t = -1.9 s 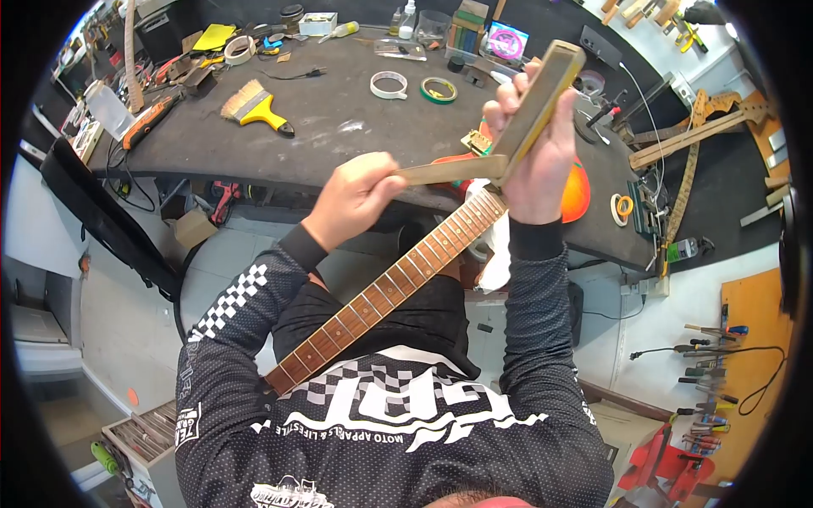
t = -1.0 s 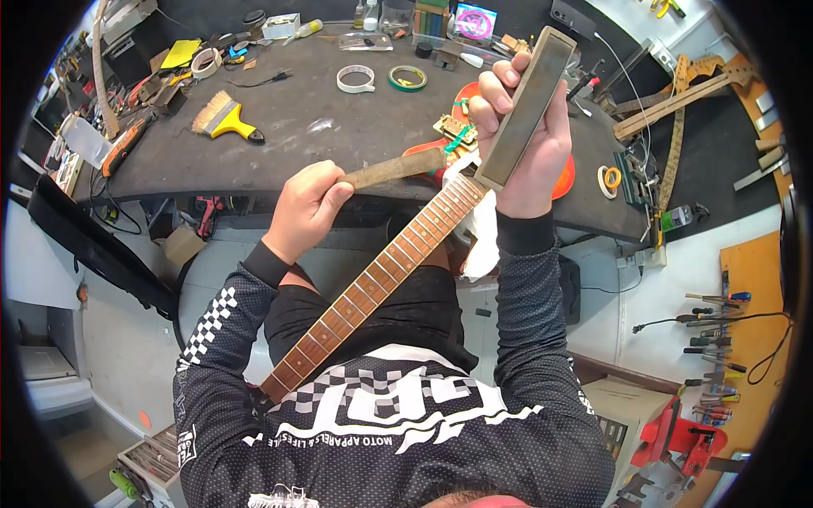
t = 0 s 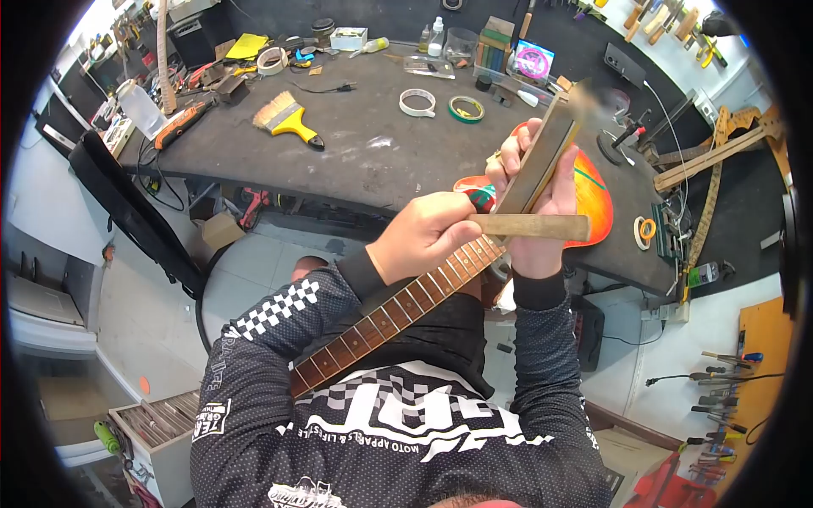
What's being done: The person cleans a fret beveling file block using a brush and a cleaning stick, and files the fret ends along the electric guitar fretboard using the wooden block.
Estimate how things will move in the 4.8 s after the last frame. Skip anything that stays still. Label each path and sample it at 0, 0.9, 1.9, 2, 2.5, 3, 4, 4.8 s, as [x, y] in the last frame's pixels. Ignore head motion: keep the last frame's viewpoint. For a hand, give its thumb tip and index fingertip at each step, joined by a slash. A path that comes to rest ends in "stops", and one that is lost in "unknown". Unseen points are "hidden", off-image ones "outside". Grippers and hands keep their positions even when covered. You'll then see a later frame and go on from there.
wooden fret beveling file block: [542, 152] [566, 159] [452, 123] [443, 125] [397, 144] [364, 198] [337, 283] [337, 289]
long flat brown cleaning stick: [523, 226] [341, 101] [325, 94] stops
small thin metal blade: hidden hidden hidden hidden [589, 148] [573, 171] [426, 265] [415, 259]
left hand: [472, 229]/[460, 225] [351, 123]/[342, 120] [450, 126]/[462, 120] [444, 131]/[453, 121] [424, 160]/[407, 131] [405, 241]/[383, 172] [392, 304]/[373, 249] [396, 308]/[371, 255]
right hand: [595, 152]/[543, 121] [592, 139]/[562, 125] [590, 162]/[591, 154] [589, 162]/[591, 156] [594, 157]/[595, 152] [576, 197]/[565, 184] [453, 296]/[438, 262] [437, 295]/[426, 255]

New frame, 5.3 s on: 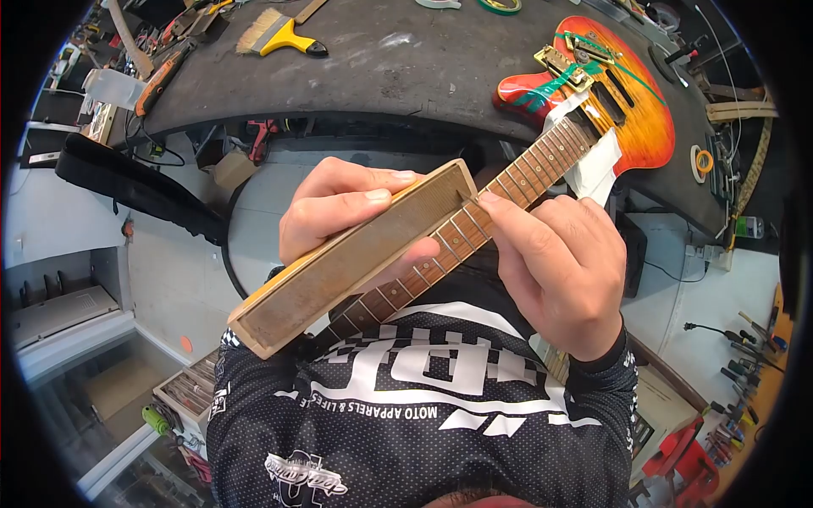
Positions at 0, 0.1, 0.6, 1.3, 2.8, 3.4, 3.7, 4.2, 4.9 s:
left hand: [433, 260]/[391, 192] [432, 259]/[389, 193] [435, 259]/[387, 193] [434, 253]/[382, 188] [438, 251]/[386, 186] [439, 252]/[380, 185] [441, 256]/[381, 188] [440, 254]/[384, 191] [434, 251]/[374, 191]
right hand: [507, 250]/[493, 198] [507, 251]/[492, 197] [506, 249]/[491, 196] [511, 250]/[497, 197] [509, 233]/[490, 189] [513, 229]/[492, 192] stops

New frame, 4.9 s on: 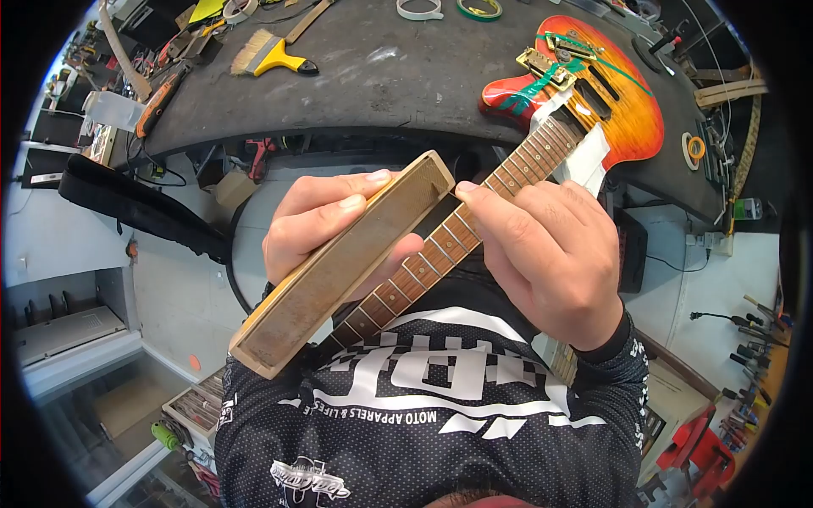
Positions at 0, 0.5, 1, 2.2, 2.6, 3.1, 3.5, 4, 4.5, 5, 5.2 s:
wooden fret beveling file block: [343, 262] [344, 263] [344, 266] [386, 279] [382, 279] [381, 279] [383, 281] [380, 279] [375, 278] [380, 281] [381, 280]
small thin metal blade: [447, 192] [446, 192] [444, 193] [472, 223] [452, 215] stops
left hand: [421, 252]/[357, 197] [424, 251]/[358, 197] [423, 255]/[356, 200] [451, 267]/[400, 221] [449, 263]/[421, 208] [447, 264]/[421, 208] [448, 273]/[427, 207] [448, 256]/[427, 205] [447, 255]/[422, 206] [446, 270]/[427, 202] [451, 267]/[431, 205]
right hand: [494, 221]/[469, 189] [494, 229]/[471, 189] [496, 224]/[469, 189] [484, 234]/[488, 221] [488, 231]/[469, 206] [491, 230]/[466, 202] [483, 251]/[467, 197] [487, 236]/[464, 197] [488, 226]/[464, 198] stops

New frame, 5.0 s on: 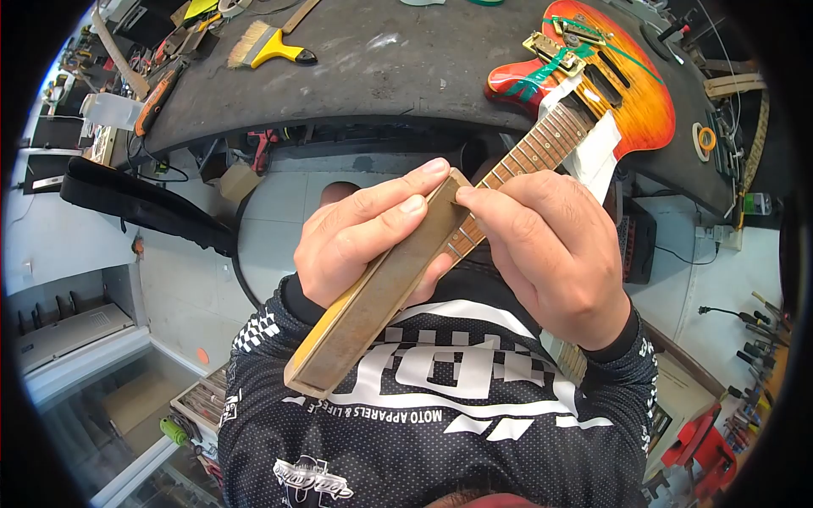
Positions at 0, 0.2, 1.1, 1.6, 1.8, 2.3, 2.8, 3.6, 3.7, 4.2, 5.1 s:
small thin metal blade: [457, 204] [457, 204] [459, 208] [461, 210] [460, 210] hidden hidden [486, 202] [485, 202] stops
left hand: [451, 268]/[429, 197] [456, 264]/[434, 200] [449, 267]/[426, 194] [451, 267]/[432, 198] [455, 260]/[438, 202] [451, 264]/[428, 195] [454, 251]/[430, 199] [454, 266]/[430, 202] [455, 260]/[430, 204] [457, 278]/[439, 208] [461, 270]/[440, 209]
right hand: [498, 222]/[473, 194] [495, 220]/[473, 192] [495, 223]/[476, 196] [498, 222]/[478, 198] [495, 223]/[477, 199] [497, 223]/[478, 197] [493, 223]/[475, 199] [511, 213]/[492, 183] [511, 213]/[490, 184] [512, 216]/[489, 189] [510, 217]/[486, 190]

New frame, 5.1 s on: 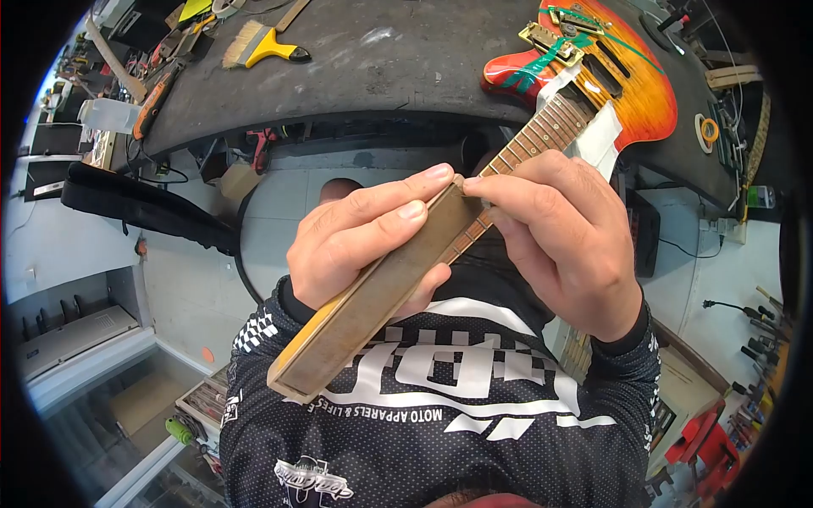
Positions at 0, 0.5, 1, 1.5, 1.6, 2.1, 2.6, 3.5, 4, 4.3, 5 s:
small thin metal blade: [473, 202] [479, 206] [475, 205] [471, 201] [473, 202] [484, 205] [478, 206] [480, 207] [476, 208] [477, 210] [491, 208]
left hand: [454, 268]/[427, 206] [449, 283]/[429, 205] [457, 267]/[440, 210] [458, 264]/[446, 209] [457, 264]/[441, 208] [454, 263]/[432, 204] [454, 263]/[435, 207] [455, 265]/[436, 211] [462, 268]/[450, 215] [458, 271]/[442, 213] [454, 270]/[436, 214]
right hand: [505, 211]/[476, 185] [506, 213]/[480, 187] [504, 210]/[478, 188] [499, 207]/[476, 182] [501, 208]/[477, 183] [509, 212]/[481, 186] [507, 211]/[480, 188] [505, 214]/[482, 192] [499, 214]/[482, 193] [502, 218]/[484, 195] [512, 213]/[492, 191]

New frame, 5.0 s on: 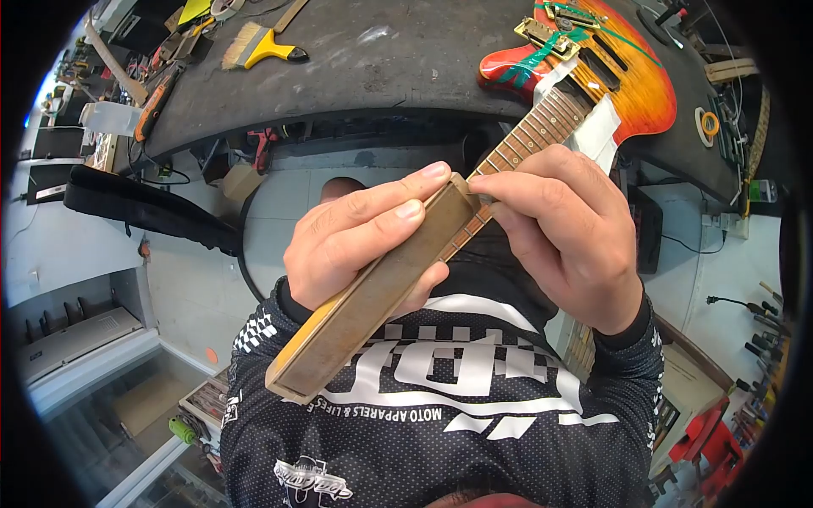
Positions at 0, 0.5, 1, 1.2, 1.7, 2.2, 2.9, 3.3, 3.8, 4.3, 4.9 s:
wooden fret beveling file block: [375, 287] [373, 287] [377, 288] [377, 287] [381, 288] [375, 283] [305, 138] [338, 65] [526, 83] [469, 56] [505, 59]
long flat brown cleaning stick: [290, 14] [290, 14] [290, 14] [290, 14] [290, 14] [290, 14] [290, 14] [290, 14] outside outside outside
small thin metal blade: [483, 199] [478, 201] [473, 200] [470, 199] [473, 199] [478, 200] [404, 25] [372, 5] stops
left hand: [448, 263]/[425, 205] [449, 268]/[427, 207] [451, 264]/[429, 207] [451, 264]/[431, 206] [456, 261]/[440, 205] [448, 255]/[427, 200] [354, 127]/[341, 102] [401, 45]/[366, 18] [284, 19]/[275, 14] outside [347, 18]/[355, 35]
right hand: [506, 205]/[483, 182] [502, 207]/[479, 185] [499, 203]/[477, 183] [497, 204]/[475, 183] [496, 203]/[479, 182] [504, 201]/[484, 182] [390, 0]/outside [436, 6]/[373, 18] [565, 17]/[494, 15] outside/[457, 10] outside

